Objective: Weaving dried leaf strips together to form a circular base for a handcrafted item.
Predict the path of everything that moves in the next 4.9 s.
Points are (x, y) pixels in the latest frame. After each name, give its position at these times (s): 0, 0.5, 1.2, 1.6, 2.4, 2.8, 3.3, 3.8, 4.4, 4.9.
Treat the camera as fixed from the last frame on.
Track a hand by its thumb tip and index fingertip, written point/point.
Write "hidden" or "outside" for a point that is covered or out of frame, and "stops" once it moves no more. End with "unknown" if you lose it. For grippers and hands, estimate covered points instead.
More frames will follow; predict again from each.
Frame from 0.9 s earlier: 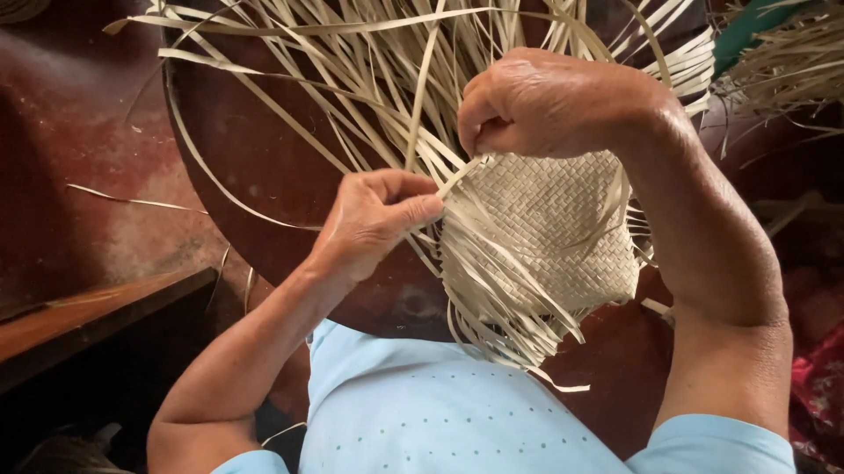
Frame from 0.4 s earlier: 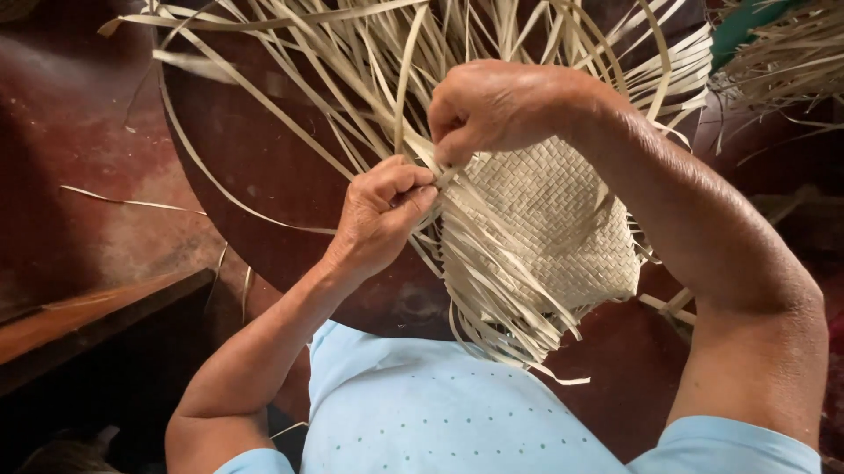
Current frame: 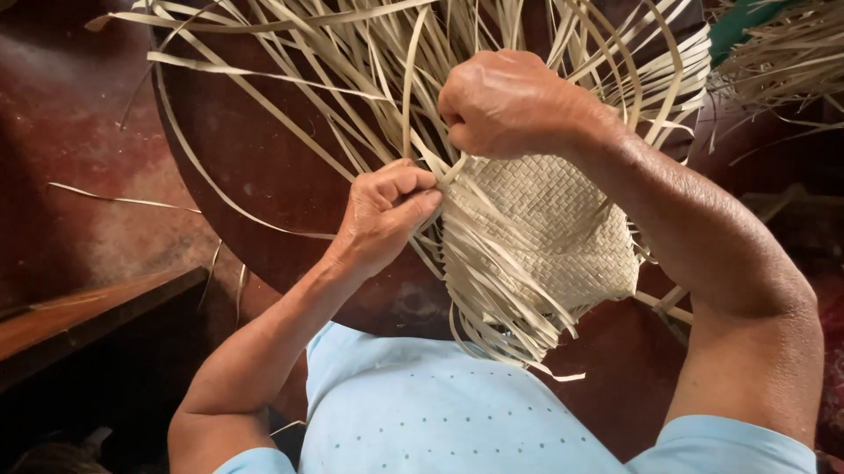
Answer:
left hand: (438, 196)/(444, 199) (440, 187)/(447, 185) (437, 184)/(449, 179) (443, 176)/(457, 176) (454, 171)/(460, 175) (458, 167)/(463, 165) (461, 170)/(467, 170) (461, 174)/(466, 172) (462, 169)/(464, 166) (454, 156)/(459, 183)
right hand: (475, 123)/(483, 138) (429, 172)/(434, 180) (414, 163)/(439, 173) (418, 150)/(443, 163) (487, 217)/(486, 219) (485, 194)/(520, 205) (488, 208)/(479, 215) (451, 184)/(424, 147) (476, 153)/(472, 167) (479, 195)/(476, 204)

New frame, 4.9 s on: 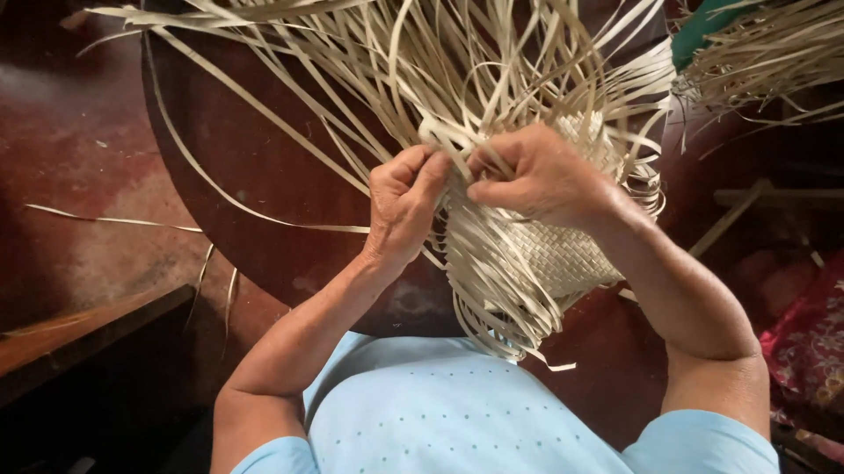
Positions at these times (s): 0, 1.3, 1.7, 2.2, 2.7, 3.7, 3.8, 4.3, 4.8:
left hand: (448, 157)/(453, 182) (465, 157)/(472, 159) (475, 159)/(478, 159) (461, 154)/(464, 149) (465, 160)/(467, 165) (460, 172)/(465, 157) (449, 175)/(460, 159) (283, 14)/(295, 26) (466, 154)/(460, 163)
right hand: (473, 193)/(471, 201) (493, 216)/(488, 231) (477, 148)/(464, 172) (456, 106)/(478, 136) (437, 105)/(458, 125) (441, 231)/(431, 245) (456, 199)/(479, 201) (496, 243)/(499, 250) (466, 253)/(481, 245)

